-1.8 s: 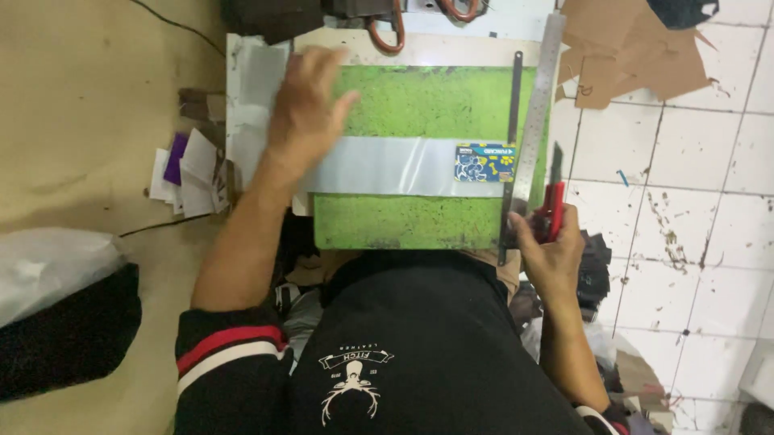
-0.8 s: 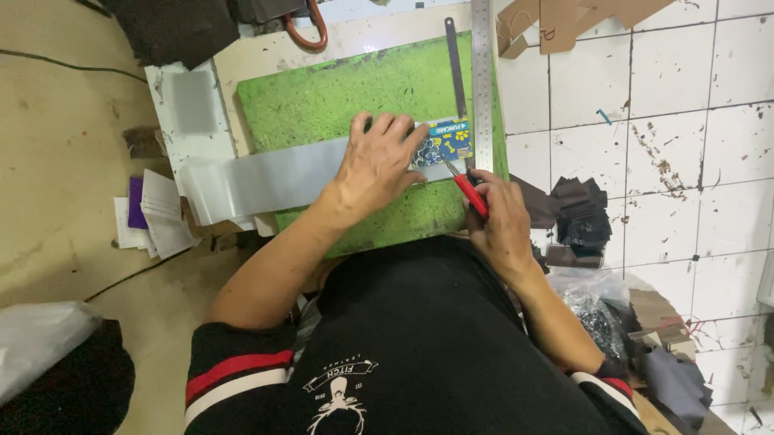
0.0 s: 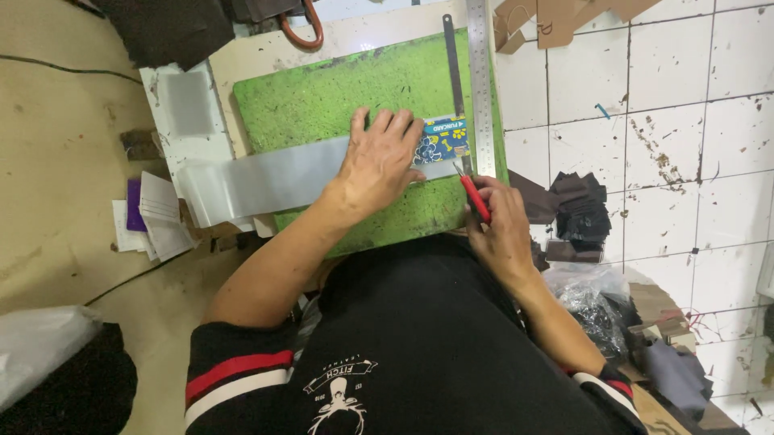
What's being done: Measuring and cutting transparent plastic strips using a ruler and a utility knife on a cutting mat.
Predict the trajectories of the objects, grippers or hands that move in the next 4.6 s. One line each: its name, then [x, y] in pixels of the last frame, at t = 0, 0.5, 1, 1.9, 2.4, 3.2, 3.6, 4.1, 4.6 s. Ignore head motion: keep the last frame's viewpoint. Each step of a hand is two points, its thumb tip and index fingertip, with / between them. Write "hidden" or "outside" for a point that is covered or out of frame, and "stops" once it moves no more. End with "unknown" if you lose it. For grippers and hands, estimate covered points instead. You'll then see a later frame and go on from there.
red utility knife: [472, 192] [442, 201] [572, 116] [596, 105] stops
steel ruler: [480, 85] [480, 85] [500, 68] [517, 156] stops
hacksaw blade with attached blue card: [461, 127] [419, 139] [419, 140] [419, 132] stops
right hand: [466, 207]/[478, 201] [436, 215]/[447, 210] [543, 149]/[562, 140] [587, 142]/[602, 136] [587, 141]/[593, 122] [586, 143]/[594, 125] [586, 143]/[592, 122] [585, 142]/[595, 128] [586, 142]/[597, 131]

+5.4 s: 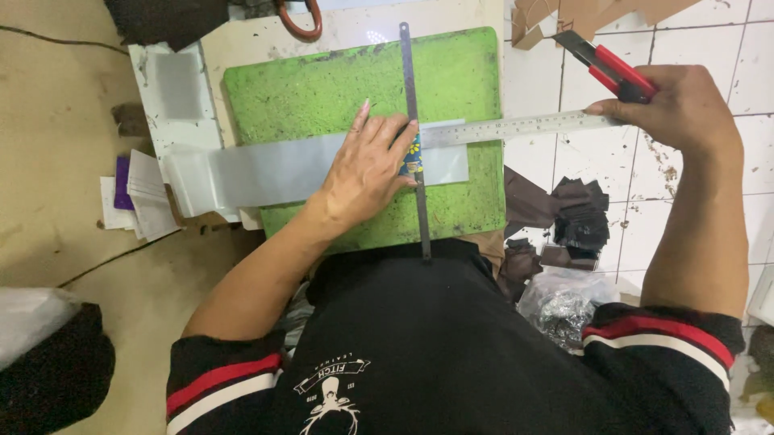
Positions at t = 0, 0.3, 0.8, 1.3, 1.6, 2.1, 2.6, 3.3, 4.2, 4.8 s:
red utility knife: [611, 69] [608, 68] [606, 69] [641, 82] [515, 178] [464, 202] [430, 158] [432, 208] [425, 158] [442, 228]
steel ruler: [516, 127] [519, 125] [519, 127] [515, 90] [454, 108] [412, 156] stops
right hand: [593, 114]/[623, 111] [589, 110]/[627, 112] [589, 111]/[630, 114] [603, 119]/[616, 122] [486, 205]/[498, 187] [441, 237]/[473, 188] [426, 198]/[438, 154] [429, 255]/[440, 216] [425, 202]/[434, 155] [439, 269]/[444, 219]

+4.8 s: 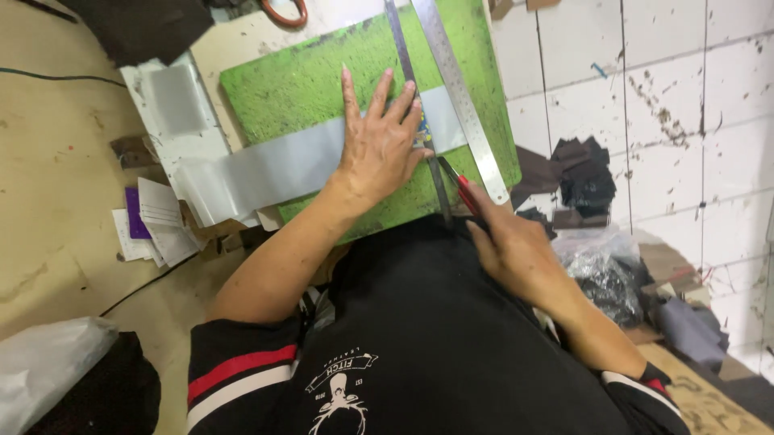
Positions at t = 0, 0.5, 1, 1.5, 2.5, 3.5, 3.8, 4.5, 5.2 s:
red utility knife: [464, 190] [502, 141] [541, 118] [505, 109] [482, 68] [509, 78] [491, 83] [484, 77] [491, 65]
steel ruler: [460, 97] [457, 71] [512, 57] [488, 29] [450, 41] stops
small translucent plastic piece: hidden [449, 131] [454, 118] [454, 125] [426, 109] hidden hidden hidden hidden
left hand: [435, 155]/[422, 102] [448, 122]/[435, 80] [448, 124]/[440, 87] [446, 123]/[437, 102] [408, 116]/[404, 109] [367, 188]/[357, 118] [364, 193]/[352, 126] [367, 185]/[357, 142] [375, 187]/[359, 145]
right hand: [469, 231]/[465, 180] [473, 169]/[515, 157] [512, 154]/[532, 150] [473, 134]/[494, 110] [435, 108]/[457, 111] [463, 125]/[480, 120] [453, 128]/[469, 121] [448, 124]/[462, 116] [453, 114]/[469, 105]

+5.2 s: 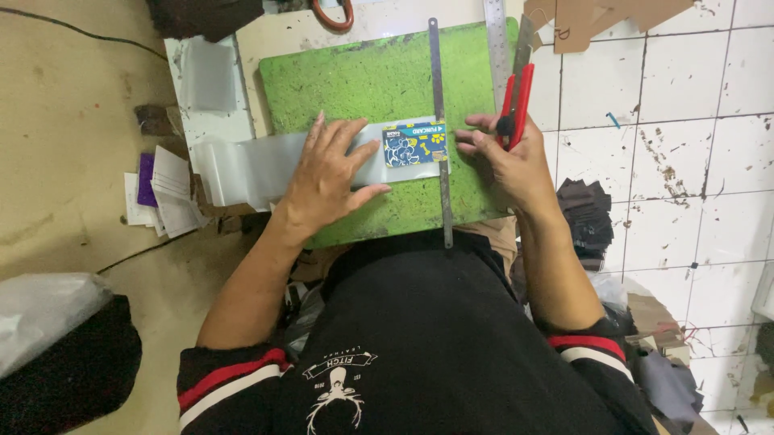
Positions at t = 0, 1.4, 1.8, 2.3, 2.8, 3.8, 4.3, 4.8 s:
red utility knife: [516, 92] [555, 165] [584, 158] [626, 147] [525, 196] [542, 135] [529, 146] [545, 127]
hacksaw blade with attached blue card: [440, 133] [440, 133] [440, 133] [440, 133] [492, 119] [468, 118] stops
long translucent plastic strip: [321, 161] [326, 160] [350, 158] [375, 152] [363, 150] [366, 149] stops
green cutting mat: [397, 133] [404, 138] [423, 129] [448, 113] stops
left hand: [386, 189]/[377, 146] [340, 150]/[269, 69] [362, 145]/[293, 62] [407, 134]/[395, 87] [436, 164]/[443, 113] [450, 169]/[466, 102] [450, 166]/[468, 107] [449, 166]/[467, 116]
right hand: [473, 132]/[489, 126] [520, 183]/[531, 203] [537, 179]/[550, 193] [588, 165]/[601, 177] [490, 219]/[500, 215] [504, 160]/[527, 154] [503, 157]/[526, 153] [513, 149]/[534, 142]

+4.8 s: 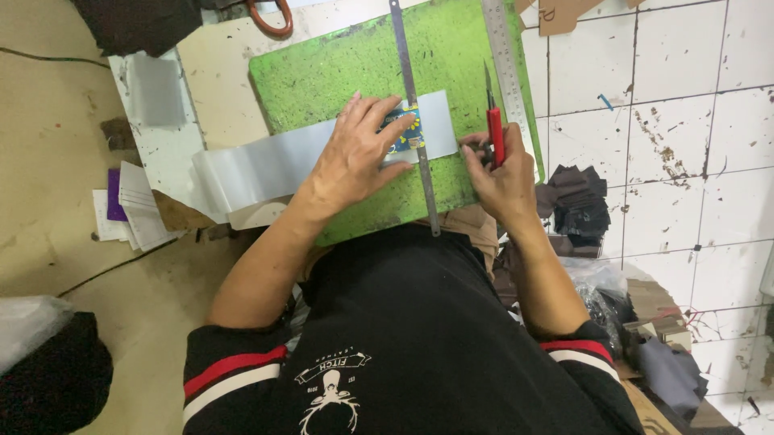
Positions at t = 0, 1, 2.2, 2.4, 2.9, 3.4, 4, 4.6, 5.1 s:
red utility knife: [495, 124] [494, 109] [486, 107] [479, 106] [482, 104] [481, 108] [479, 115] [477, 117] [470, 209]
right hand: [465, 149]/[484, 140] [457, 149]/[483, 127] [452, 146]/[475, 129] [455, 147]/[475, 128] [459, 142]/[475, 127] [454, 144]/[474, 128] [456, 145]/[472, 132] [455, 144]/[471, 136] [441, 221]/[463, 194]

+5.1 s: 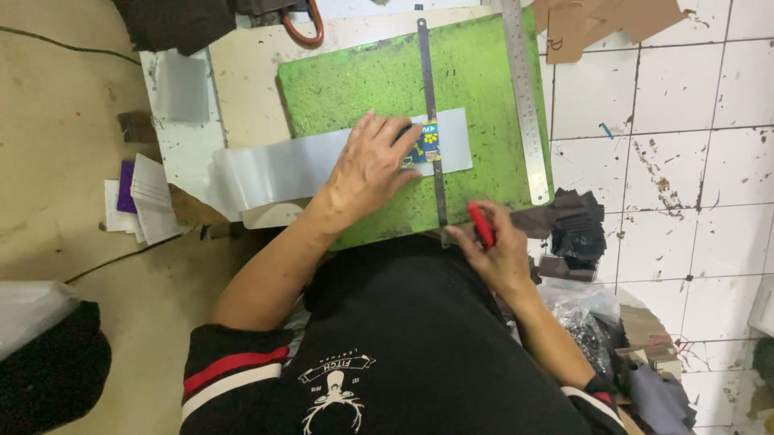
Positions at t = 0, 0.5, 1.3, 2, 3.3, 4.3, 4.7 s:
red utility knife: [480, 224] [452, 233] [649, 109] [593, 121] [591, 119] [591, 118] [598, 74]
steel ruler: [524, 94] [524, 94] [539, 96] [510, 158] [510, 158] [511, 157] [511, 119]
hacksaw blade with attached blue card: [433, 134] [420, 139] stops
left hand: [414, 175]/[422, 129] [411, 177]/[424, 129] [421, 186]/[420, 128] stops
right hand: [450, 233]/[474, 209] [435, 240]/[439, 213] [615, 119]/[638, 137] [576, 144]/[621, 141] [576, 145]/[620, 141] [576, 143]/[620, 140] [579, 101]/[630, 98]

